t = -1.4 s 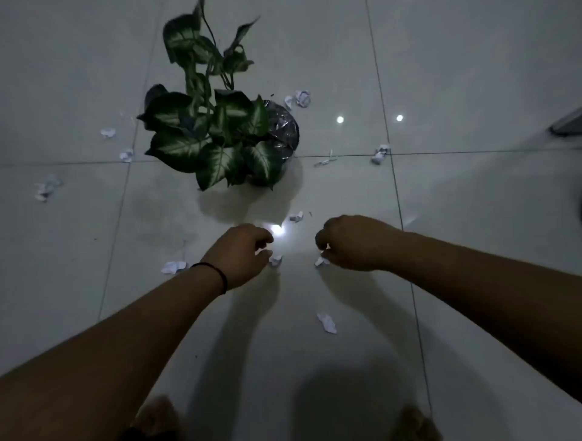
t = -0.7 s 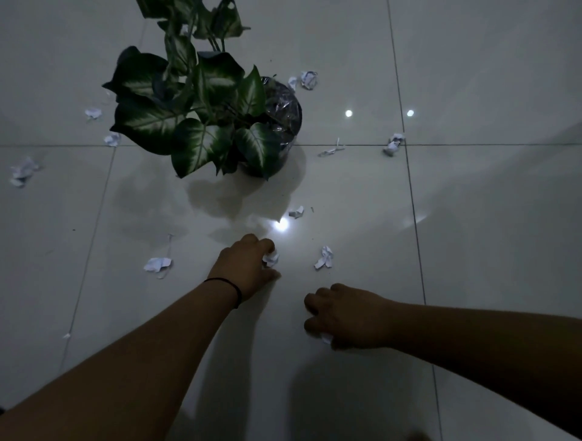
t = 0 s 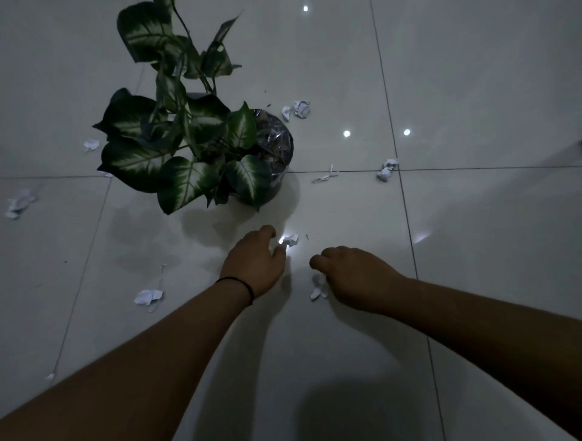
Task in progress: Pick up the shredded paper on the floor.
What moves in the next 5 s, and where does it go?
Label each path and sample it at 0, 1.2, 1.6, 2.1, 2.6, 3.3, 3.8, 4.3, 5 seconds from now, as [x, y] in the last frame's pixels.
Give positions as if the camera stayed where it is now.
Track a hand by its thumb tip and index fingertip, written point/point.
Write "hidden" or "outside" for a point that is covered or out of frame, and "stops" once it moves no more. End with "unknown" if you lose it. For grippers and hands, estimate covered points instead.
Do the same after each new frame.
left hand: [282, 240]/[275, 231] [154, 291]/[139, 277] [157, 293]/[146, 294] [69, 252]/[79, 230] outside/[16, 248] [50, 376]/[51, 377] [0, 302]/[8, 294] outside outside
right hand: [325, 277]/[316, 264] [242, 278]/[245, 279] [212, 288]/[230, 272] [198, 260]/[196, 265] [139, 287]/[162, 269] [130, 288]/[133, 292] [96, 262]/[98, 267] [43, 196]/[31, 201] [32, 133]/[55, 144]

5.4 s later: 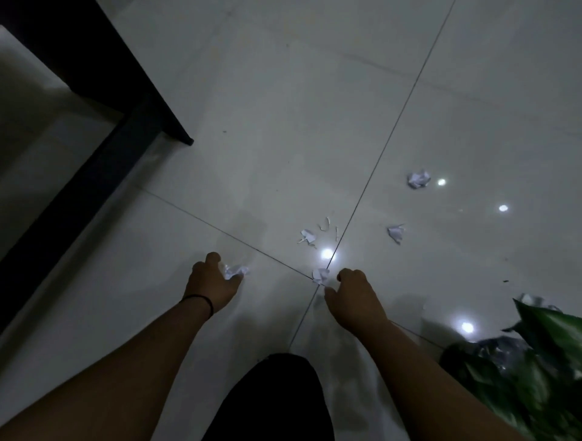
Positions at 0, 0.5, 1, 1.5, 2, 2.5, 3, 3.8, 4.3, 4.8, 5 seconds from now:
long crumpled paper scrap: [235, 271] [235, 257] [288, 233] hidden hidden hidden hidden hidden hidden hidden hidden
small crumpled paper scrap: [320, 275] [319, 277] [351, 265] [347, 272] [343, 280] hidden hidden hidden hidden hidden hidden
ragged white paper scrap: [307, 237] [307, 237] [307, 237] [305, 231] [298, 230] [290, 216] [295, 218] hidden hidden hidden hidden
triangular crumpled paper: [396, 233] [396, 233] [396, 233] [396, 233] [396, 233] [396, 233] [396, 233] [396, 233] [421, 227] [484, 211] outside
left hand: [248, 270]/[221, 263] [237, 260]/[235, 257] [293, 229]/[292, 241] [303, 236]/[305, 237] [306, 226]/[300, 213] [292, 213]/[288, 220] [309, 210]/[295, 228] [371, 219]/[365, 231] [383, 229]/[378, 232] [506, 223]/[502, 238] outside
right hand: [331, 285]/[339, 279] [320, 272]/[321, 271] [354, 278]/[350, 276] [346, 249]/[346, 255] [369, 252]/[361, 263] [348, 251]/[342, 257] [316, 224]/[335, 224] [399, 264]/[389, 270] [411, 268]/[407, 269] outside outside

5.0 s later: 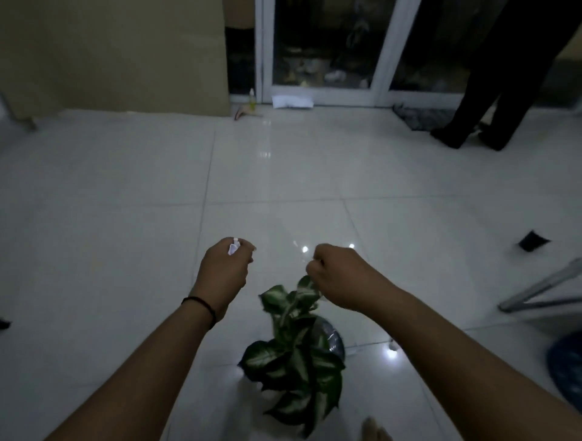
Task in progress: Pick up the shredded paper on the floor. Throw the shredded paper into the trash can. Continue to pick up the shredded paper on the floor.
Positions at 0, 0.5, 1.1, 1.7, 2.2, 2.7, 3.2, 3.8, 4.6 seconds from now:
triangular crumpled paper: [234, 246] [464, 249] outside hidden hidden hidden hidden hidden hidden
left hand: [247, 248]/[253, 255] [480, 247]/[487, 260] outside outside [506, 261]/[498, 269] [373, 341]/[367, 329] [360, 348]/[355, 350] [323, 219]/[316, 220] [231, 256]/[234, 254]
right hand: [310, 261]/[318, 274] [552, 276]/[562, 295] outside outside [532, 274]/[529, 278] [404, 342]/[394, 329] [398, 339]/[395, 339] [348, 258]/[341, 259] [316, 293]/[317, 283]

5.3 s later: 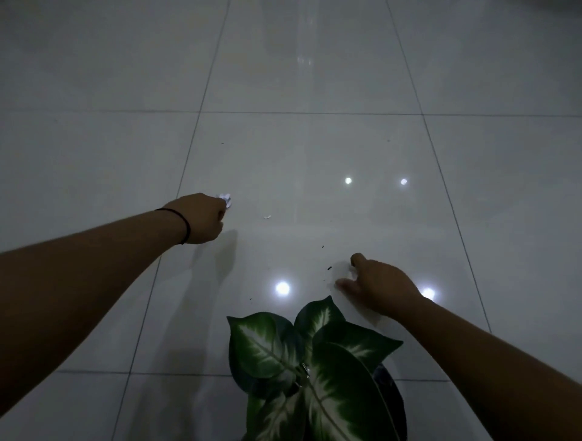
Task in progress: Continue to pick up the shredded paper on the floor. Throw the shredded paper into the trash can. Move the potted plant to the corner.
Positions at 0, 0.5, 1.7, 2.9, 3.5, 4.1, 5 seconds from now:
left hand: [220, 217]/[221, 202] [209, 216]/[200, 193] [218, 209]/[211, 217] outside unknown
right hand: [339, 277]/[355, 269] [318, 229]/[330, 237] [264, 219]/[269, 210] outside unknown

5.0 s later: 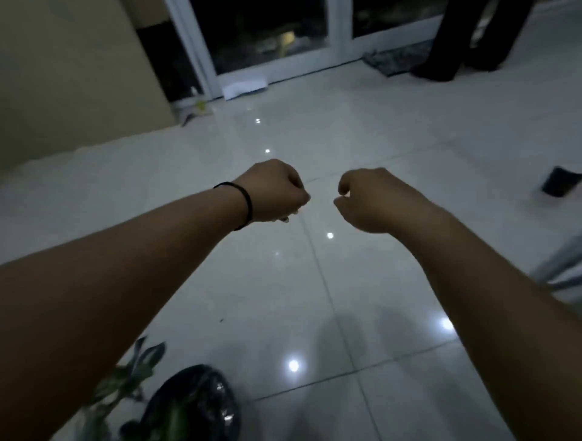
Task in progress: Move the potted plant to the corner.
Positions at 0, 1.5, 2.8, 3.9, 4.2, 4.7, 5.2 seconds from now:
potted plant in black pot: [168, 405] [91, 392] hidden hidden hidden hidden hidden
left hand: [306, 192]/[305, 201] [103, 341]/[120, 337] unknown
right hand: [339, 195]/[339, 191] [200, 344]/[197, 364] outside unknown

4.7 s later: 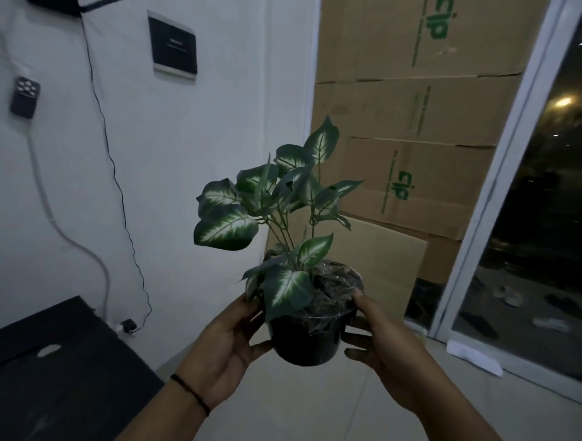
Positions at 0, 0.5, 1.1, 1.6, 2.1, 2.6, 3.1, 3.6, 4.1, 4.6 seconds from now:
potted plant in black pot: [298, 273] [273, 239] [213, 219] [197, 235] [182, 299] [175, 366] [163, 386] [165, 395] stops
left hand: [258, 307]/[274, 287] [259, 257]/[261, 249] [200, 238]/[204, 230] [192, 248]/[190, 247] [178, 316]/[178, 310] [174, 379]/[171, 376] [163, 404]/[163, 399] [165, 415]/[164, 408] [165, 414]/[164, 407] [161, 416]/[161, 415]
right hand: [356, 288]/[344, 298] [307, 256]/[299, 266] [241, 230]/[235, 233] [222, 234]/[217, 235] [203, 291]/[198, 296] [196, 356]/[191, 360] [184, 380]/[179, 382] [187, 387]/[182, 385] [188, 387]/[183, 385] [190, 388]/[188, 384]

